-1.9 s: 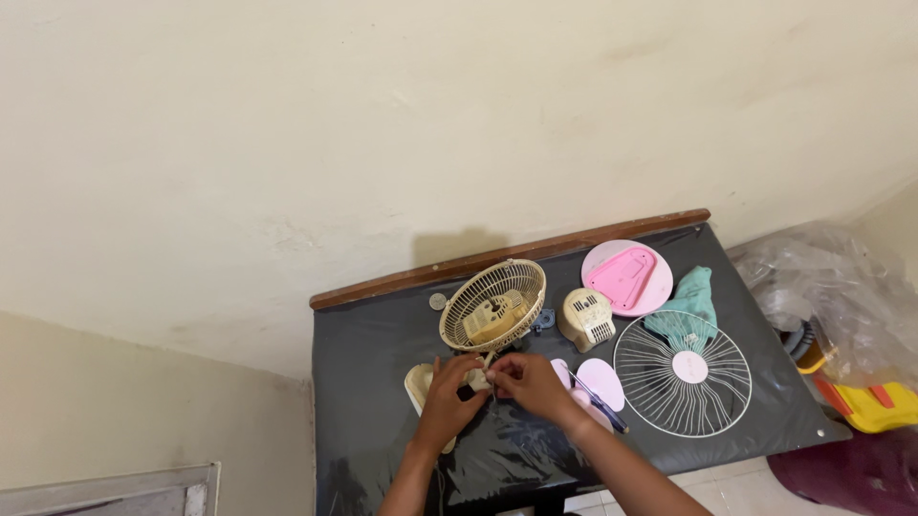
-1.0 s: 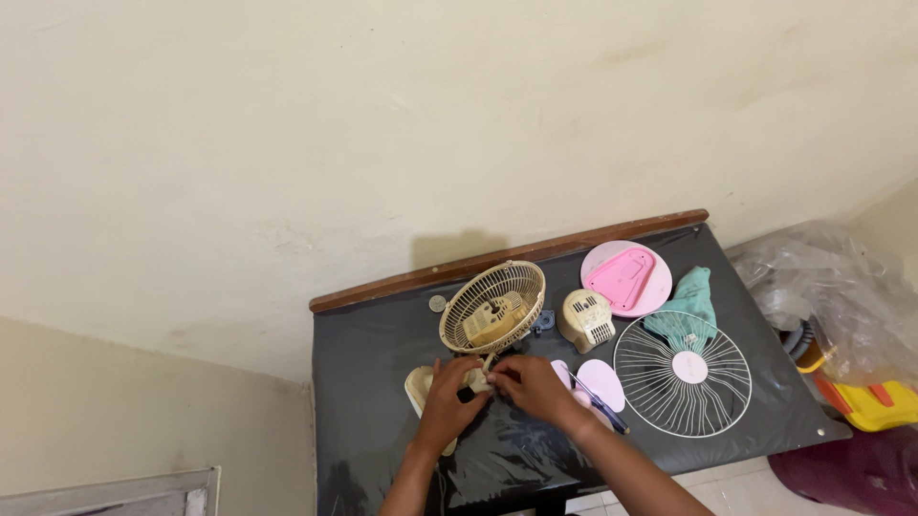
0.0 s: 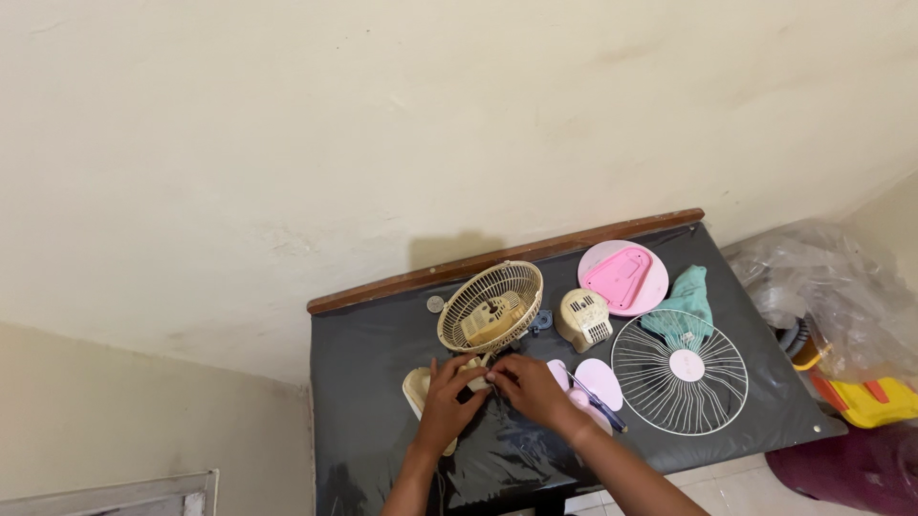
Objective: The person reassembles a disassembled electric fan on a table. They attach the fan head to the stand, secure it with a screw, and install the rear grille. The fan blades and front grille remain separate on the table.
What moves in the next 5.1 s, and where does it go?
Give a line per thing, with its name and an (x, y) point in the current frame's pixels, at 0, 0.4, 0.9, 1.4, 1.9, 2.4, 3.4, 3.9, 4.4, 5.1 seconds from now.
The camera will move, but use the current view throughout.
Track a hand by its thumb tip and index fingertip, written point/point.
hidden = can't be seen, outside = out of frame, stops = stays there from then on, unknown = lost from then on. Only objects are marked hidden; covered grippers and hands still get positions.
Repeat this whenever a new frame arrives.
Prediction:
blue-handled screwdriver: (597, 403) (597, 403) (594, 398) (592, 393) (557, 389) (540, 376) (536, 370) (533, 369) (532, 367) (528, 377)
left hand: (489, 393)/(487, 373) (489, 395)/(490, 373) (489, 395)/(490, 375) (491, 395)/(490, 376) (491, 396)/(491, 376) (492, 397)/(490, 376) (492, 398)/(491, 377) (490, 398)/(489, 375) (488, 397)/(481, 364) (481, 395)/(459, 348)
right hand: (491, 378)/(493, 378) (496, 375)/(500, 381) (557, 376)/(558, 364) (595, 404)/(601, 399) (560, 400)/(561, 388) (543, 385)/(541, 373) (538, 380)/(533, 366) (529, 376)/(533, 362) (530, 374)/(531, 360) (531, 383)/(530, 366)

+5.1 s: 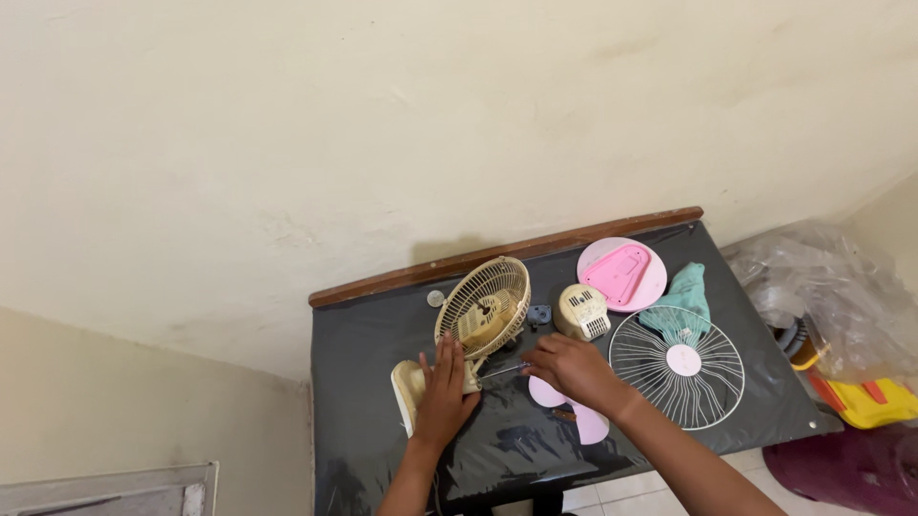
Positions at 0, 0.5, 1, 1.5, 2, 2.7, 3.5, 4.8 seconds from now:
left hand: (477, 387)/(455, 340) (477, 394)/(459, 341) (475, 393)/(459, 340) (475, 390)/(462, 342) (474, 388)/(474, 371) (474, 391)/(477, 371) stops

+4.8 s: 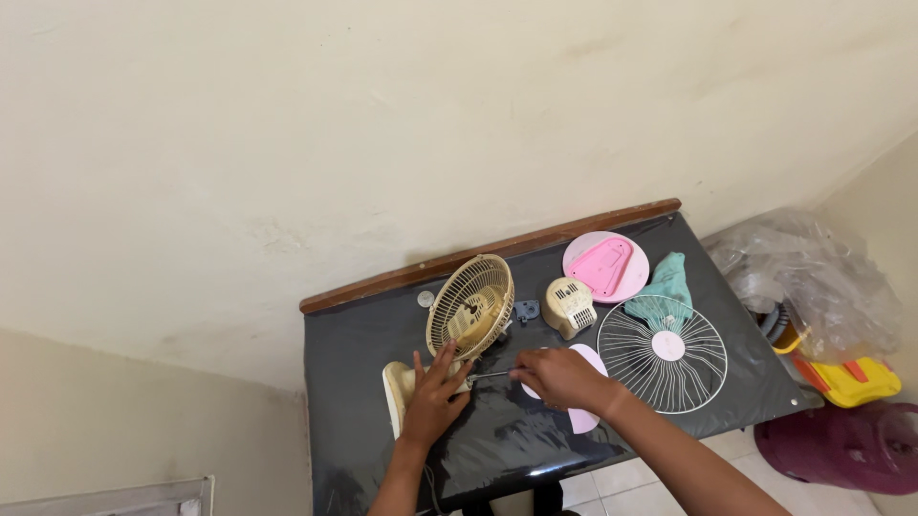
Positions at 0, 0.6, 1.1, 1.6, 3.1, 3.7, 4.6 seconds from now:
blue-handled screwdriver: (512, 373) (517, 376) (522, 380) (518, 373) (519, 380) (602, 355) (607, 387)
right hand: (514, 382)/(523, 370) (519, 383)/(519, 371) (523, 390)/(522, 371) (520, 381)/(522, 371) (519, 386)/(525, 377) (604, 380)/(604, 365) (604, 414)/(606, 388)

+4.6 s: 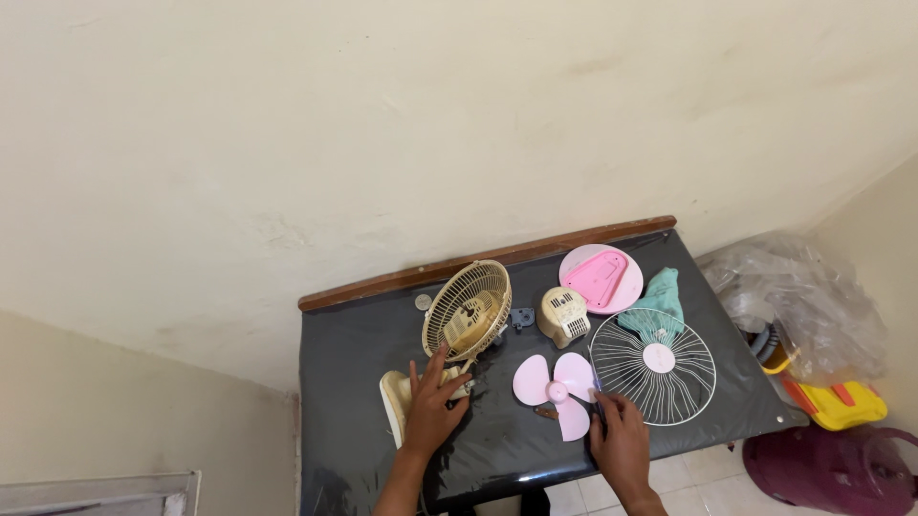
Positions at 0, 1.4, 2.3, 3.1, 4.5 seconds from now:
cream fan body with rear grille and stand: (459, 334) (456, 334) (477, 312) (489, 311) (511, 310)
left hand: (467, 397)/(470, 378) (467, 402)/(470, 382) (463, 386)/(453, 358) (458, 380)/(449, 348) (459, 369)/(458, 340)
right hand: (595, 419)/(597, 394) (484, 311)/(501, 295) (544, 294)/(529, 296) (567, 300)/(549, 282) (590, 308)/(574, 304)

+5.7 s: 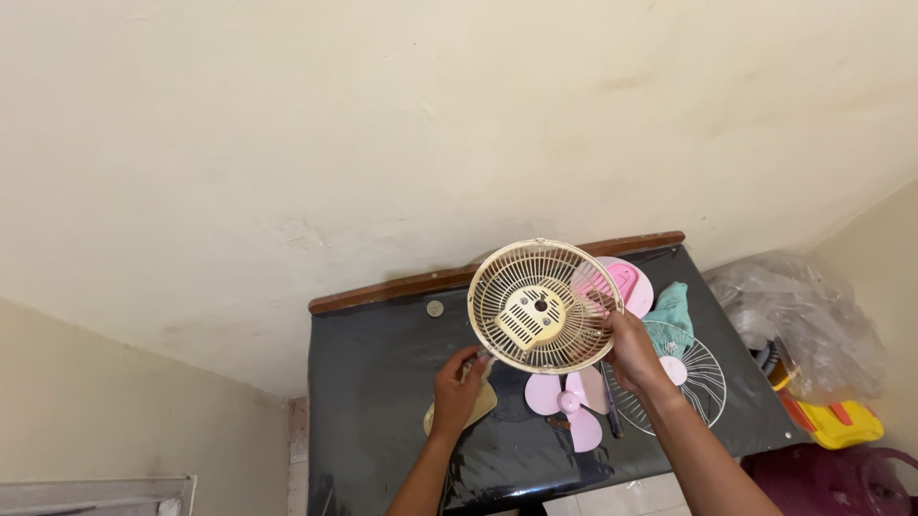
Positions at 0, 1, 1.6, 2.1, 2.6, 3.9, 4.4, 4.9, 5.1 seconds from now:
cream fan body with rear grille and stand: (531, 320) (510, 326) (501, 335) (471, 353) (474, 354) (454, 360) (464, 359) (468, 354) (460, 356)
left hand: (483, 360)/(483, 350) (492, 375)/(486, 357) (488, 373)/(482, 363) (482, 378)/(476, 364) (482, 370)/(477, 358) (425, 392)/(399, 345) (449, 366)/(450, 349) (442, 356)/(447, 345) (450, 359)/(446, 349)
right hand: (606, 318)/(589, 315) (591, 323)/(573, 299) (581, 337)/(564, 299) (537, 362)/(529, 304) (533, 392)/(532, 329) (464, 411)/(499, 355) (491, 425)/(505, 367) (505, 393)/(512, 357) (490, 393)/(492, 365)

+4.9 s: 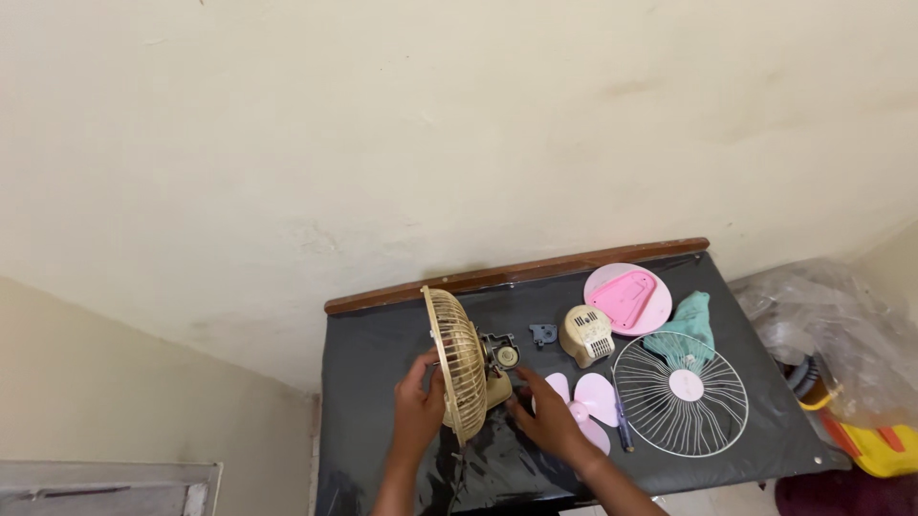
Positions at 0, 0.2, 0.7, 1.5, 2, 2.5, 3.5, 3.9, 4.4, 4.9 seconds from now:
cream fan body with rear grille and stand: (468, 364) (460, 365) (451, 361) (440, 361) (442, 360) (444, 356) (444, 356) (443, 351) (442, 353) (445, 359)
small dark gearbox cover: (544, 334) (544, 334) (544, 334) (544, 334) (544, 334) (546, 333) (533, 337) (529, 349) (524, 358) (527, 365)
left hand: (444, 364)/(450, 353) (451, 367)/(448, 357) (439, 362)/(437, 345) (401, 357)/(409, 348) (404, 347)/(409, 328) (419, 380)/(398, 340) (467, 403)/(436, 353) (472, 387)/(461, 365) (469, 379)/(467, 378) (441, 388)/(459, 367)
right hand: (509, 402)/(518, 366) (495, 401)/(499, 373) (476, 387)/(481, 378) (469, 397)/(485, 380) (481, 406)/(489, 379) (545, 363)/(544, 340) (545, 342)/(540, 332) (557, 350)/(546, 343) (549, 364)/(543, 356) (550, 364)/(545, 355)

